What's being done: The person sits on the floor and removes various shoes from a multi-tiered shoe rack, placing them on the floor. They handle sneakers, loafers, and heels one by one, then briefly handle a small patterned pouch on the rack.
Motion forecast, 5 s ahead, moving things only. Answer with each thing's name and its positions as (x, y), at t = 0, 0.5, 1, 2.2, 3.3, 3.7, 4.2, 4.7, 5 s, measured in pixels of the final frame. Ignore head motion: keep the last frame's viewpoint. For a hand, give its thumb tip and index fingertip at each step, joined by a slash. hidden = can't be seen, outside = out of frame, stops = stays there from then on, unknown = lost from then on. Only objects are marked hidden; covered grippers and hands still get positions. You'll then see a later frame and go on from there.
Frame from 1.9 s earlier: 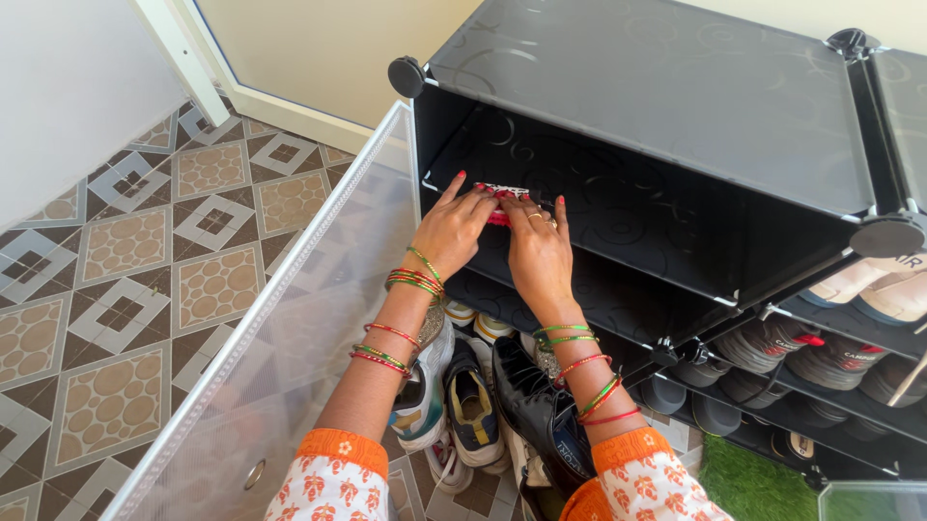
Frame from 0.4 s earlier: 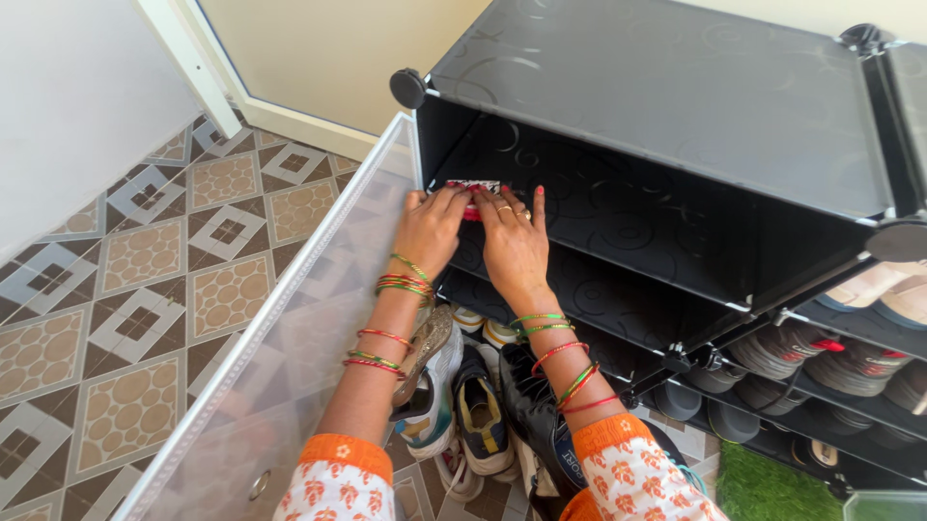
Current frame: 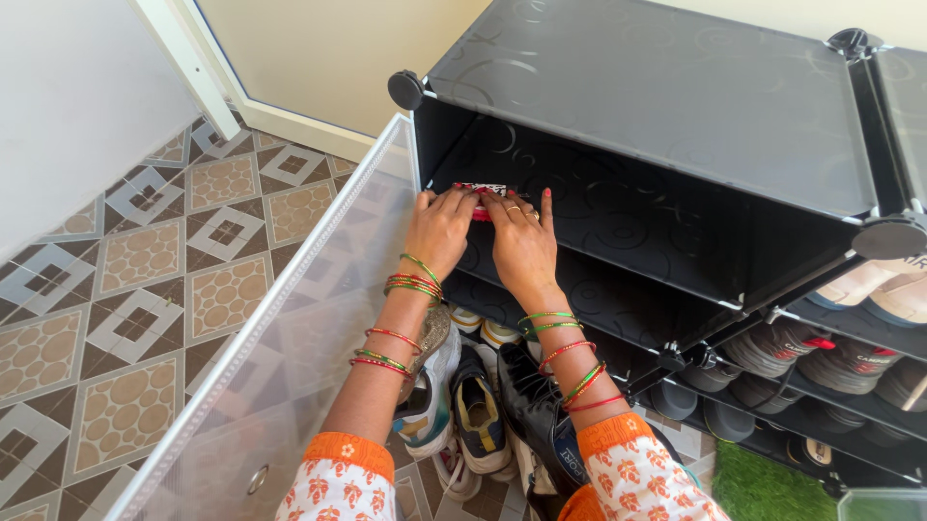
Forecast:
small red patterned pouch: (479, 200) (505, 203) (529, 216) (586, 236) (620, 245) (632, 249) (655, 252) (668, 259) (673, 261)
left hand: (461, 215)/(473, 195) (486, 218)/(501, 197) (502, 231)/(521, 215) (555, 251)/(582, 228) (584, 253)/(613, 238) (594, 259)/(624, 240) (615, 263)/(648, 245) (629, 269)/(662, 256) (635, 273)/(667, 256)
right hand: (504, 223)/(487, 193) (531, 226)/(515, 197) (557, 239)/(540, 210) (621, 264)/(601, 234) (655, 282)/(637, 247) (666, 283)/(651, 249) (683, 288)/(673, 255) (695, 298)/(685, 269) (700, 302)/(690, 267)

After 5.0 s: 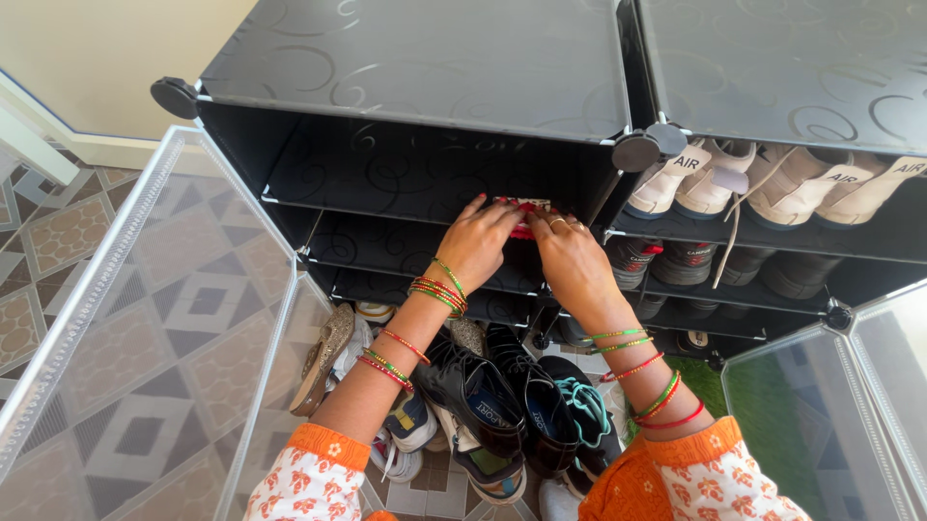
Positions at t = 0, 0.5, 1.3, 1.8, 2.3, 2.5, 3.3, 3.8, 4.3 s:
small red patterned pouch: (521, 214) (521, 220) (503, 217) (489, 215) (472, 215) (466, 210) (434, 205) (414, 206) (391, 202)
left hand: (495, 234)/(518, 211) (492, 238)/(517, 217) (476, 233)/(501, 212) (462, 233)/(486, 210) (444, 230)/(468, 210) (440, 230)/(464, 206) (408, 221)/(428, 201) (389, 223)/(410, 202) (369, 217)/(389, 197)
right hand: (551, 246)/(536, 216) (554, 253)/(534, 222) (532, 243)/(513, 218) (517, 241)/(498, 212) (497, 238)/(478, 211) (489, 231)/(473, 204) (455, 222)/(436, 199) (435, 224)/(416, 199) (416, 223)/(394, 196)

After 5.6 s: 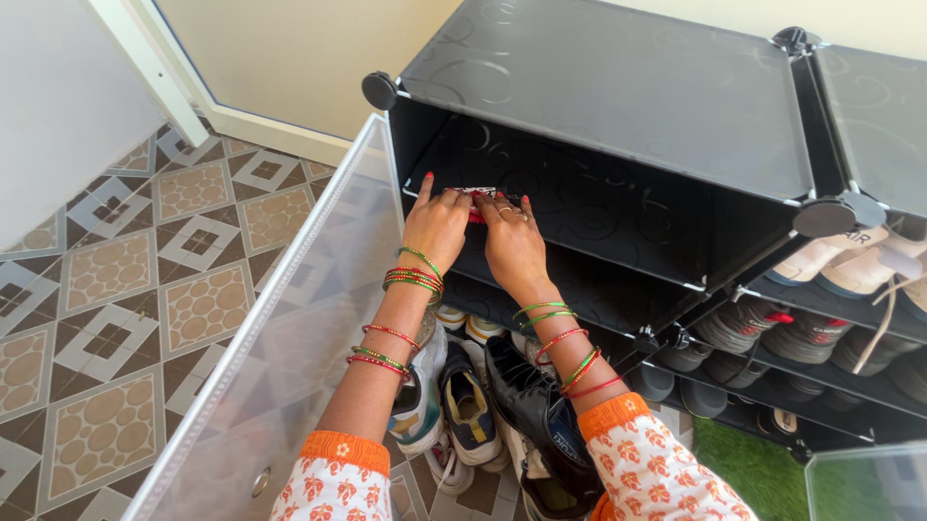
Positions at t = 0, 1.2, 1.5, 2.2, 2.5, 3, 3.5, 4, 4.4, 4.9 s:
small red patterned pouch: (475, 203) (451, 193) (450, 195) (470, 206) (491, 214) (508, 221) (523, 227) (542, 229) (559, 237) (586, 241)
left hand: (455, 212)/(462, 203) (438, 206)/(438, 192) (442, 212)/(440, 201) (457, 226)/(460, 214) (478, 230)/(481, 223) (492, 236)/(497, 225) (507, 239)/(513, 227) (530, 240)/(536, 219) (542, 249)/(543, 239) (571, 252)/(574, 230)
right hand: (496, 223)/(480, 193) (468, 216)/(451, 187) (470, 218)/(454, 192) (494, 228)/(475, 202) (517, 234)/(497, 211) (531, 245)/(513, 217) (547, 245)/(529, 221) (567, 250)/(550, 224) (581, 257)/(566, 233) (608, 260)/(592, 235)

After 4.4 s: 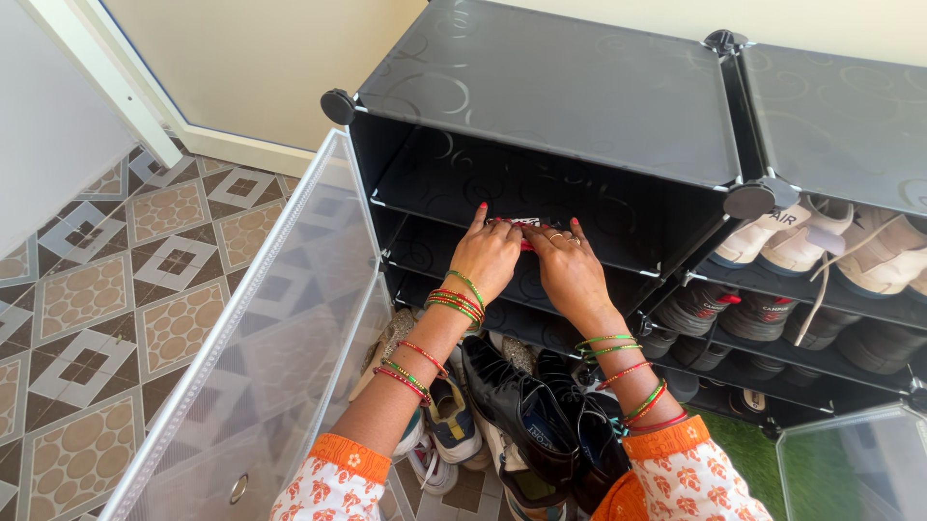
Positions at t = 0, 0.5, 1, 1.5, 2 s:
small red patterned pouch: (523, 232) (548, 233) (578, 239) (588, 236) (576, 223)
left hand: (509, 244)/(510, 234) (534, 245)/(537, 224) (563, 252)/(566, 233) (576, 250)/(574, 241) (567, 236)/(563, 224)
right hand: (544, 249)/(528, 227) (568, 250)/(552, 227) (603, 260)/(583, 235) (613, 263)/(593, 242) (597, 251)/(587, 238)

